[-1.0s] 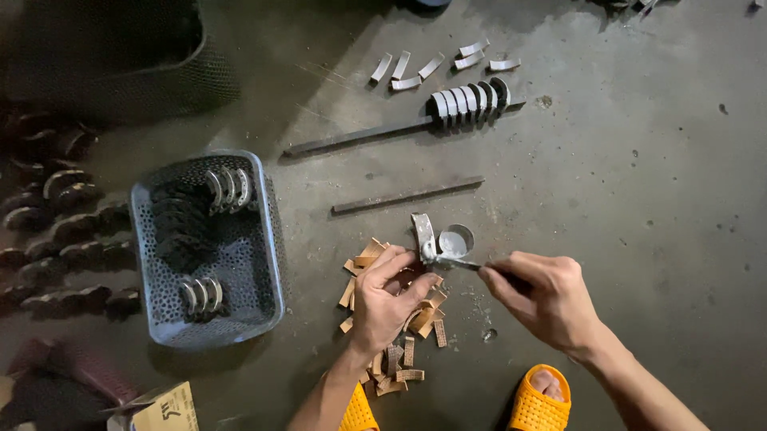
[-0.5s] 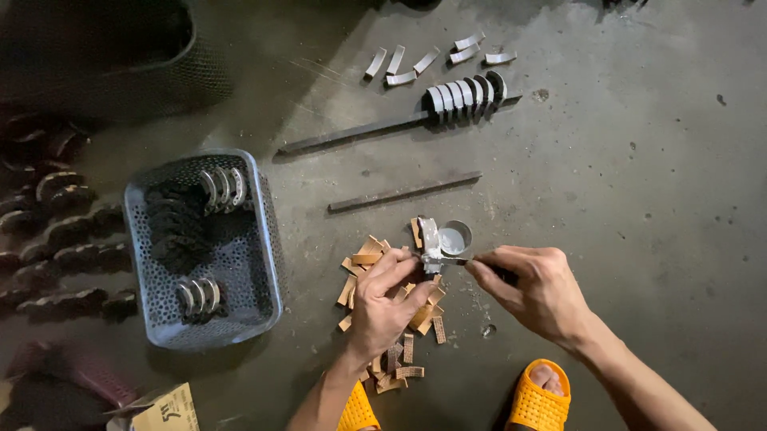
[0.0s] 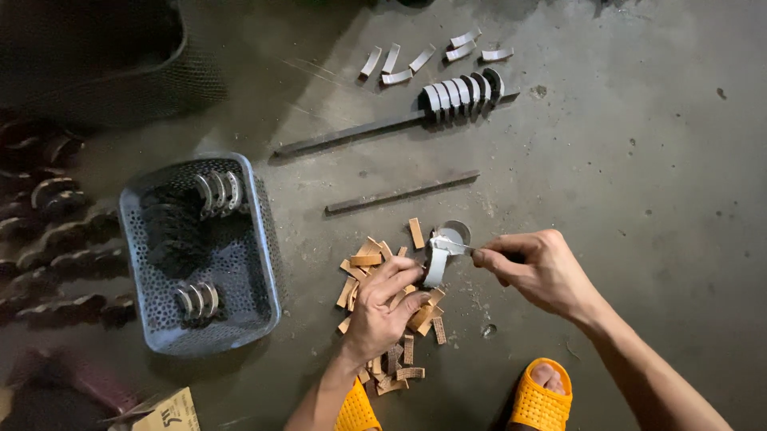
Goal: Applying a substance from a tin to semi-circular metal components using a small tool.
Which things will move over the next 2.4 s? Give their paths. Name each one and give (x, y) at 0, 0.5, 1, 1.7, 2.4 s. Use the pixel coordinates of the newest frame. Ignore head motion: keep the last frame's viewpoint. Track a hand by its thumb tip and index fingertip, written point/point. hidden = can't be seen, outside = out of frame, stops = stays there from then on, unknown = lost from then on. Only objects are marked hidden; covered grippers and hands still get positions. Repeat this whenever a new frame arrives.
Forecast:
small metal spatula tool: (465, 247) (486, 226) (471, 184) (421, 207) (407, 240)
grey-coated semi-circular brake shoe: (436, 263) (440, 247) (411, 118) (426, 99) (426, 99)
left hand: (429, 296)/(430, 276) (439, 288)/(441, 268) (415, 144)/(411, 138) (339, 211)/(335, 206) (170, 245)/(180, 244)
right hand: (481, 259)/(477, 266) (497, 241)/(488, 238) (479, 202)/(475, 194) (433, 222)/(435, 213) (420, 255)/(420, 239)

